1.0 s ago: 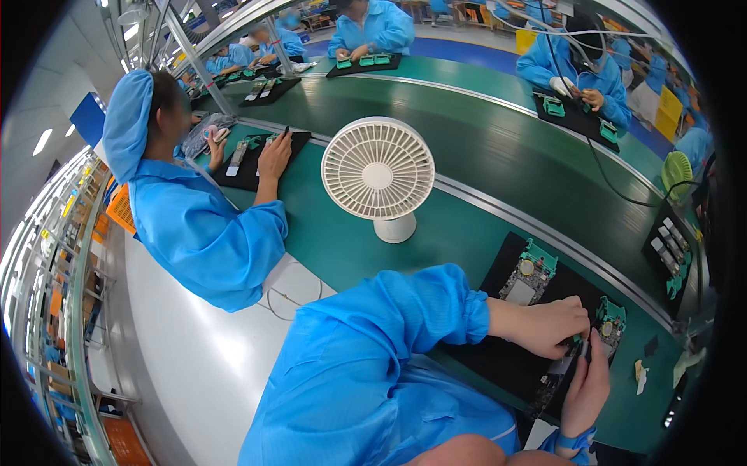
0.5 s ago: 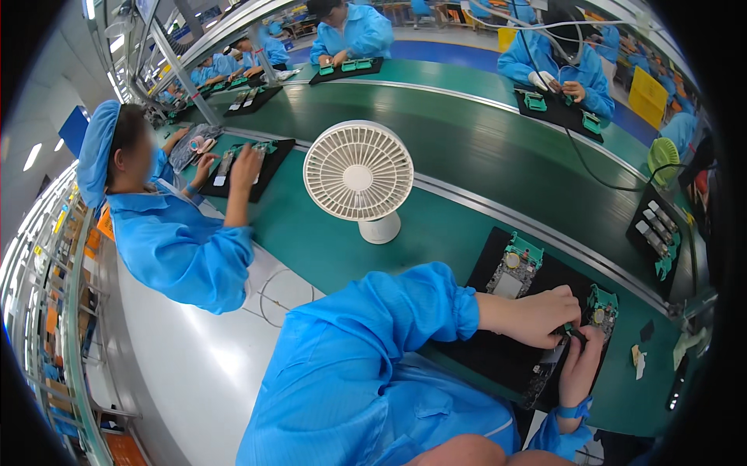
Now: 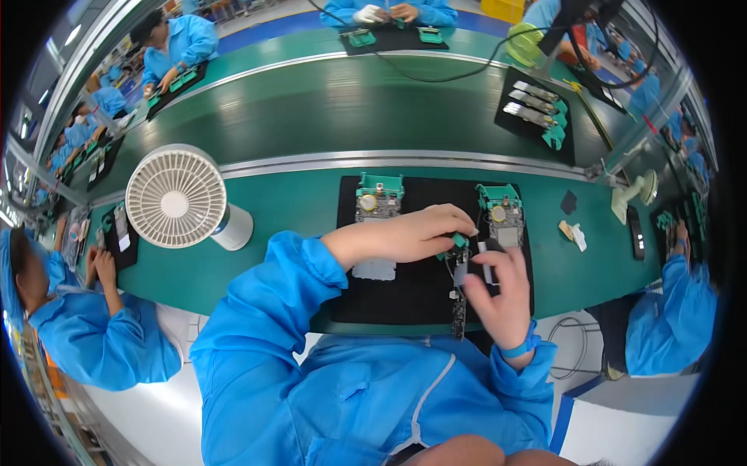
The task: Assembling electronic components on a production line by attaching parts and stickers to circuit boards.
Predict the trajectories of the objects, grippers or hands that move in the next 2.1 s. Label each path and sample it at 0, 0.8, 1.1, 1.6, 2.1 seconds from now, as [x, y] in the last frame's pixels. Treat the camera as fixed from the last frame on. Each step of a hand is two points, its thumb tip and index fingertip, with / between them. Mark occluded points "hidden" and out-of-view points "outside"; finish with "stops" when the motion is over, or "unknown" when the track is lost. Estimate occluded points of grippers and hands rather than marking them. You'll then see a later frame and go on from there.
circuit board with green plastic bracket: [504, 225] [504, 225] [504, 225] [516, 221] [522, 231]
left hand: [448, 247]/[474, 234] [456, 258]/[473, 243] [453, 259]/[462, 234] [437, 293]/[433, 264] [443, 302]/[468, 247]
right hand: [469, 279]/[481, 259] [479, 255]/[484, 256] [498, 250]/[526, 225] [524, 261]/[542, 237] [465, 311]/[471, 298]

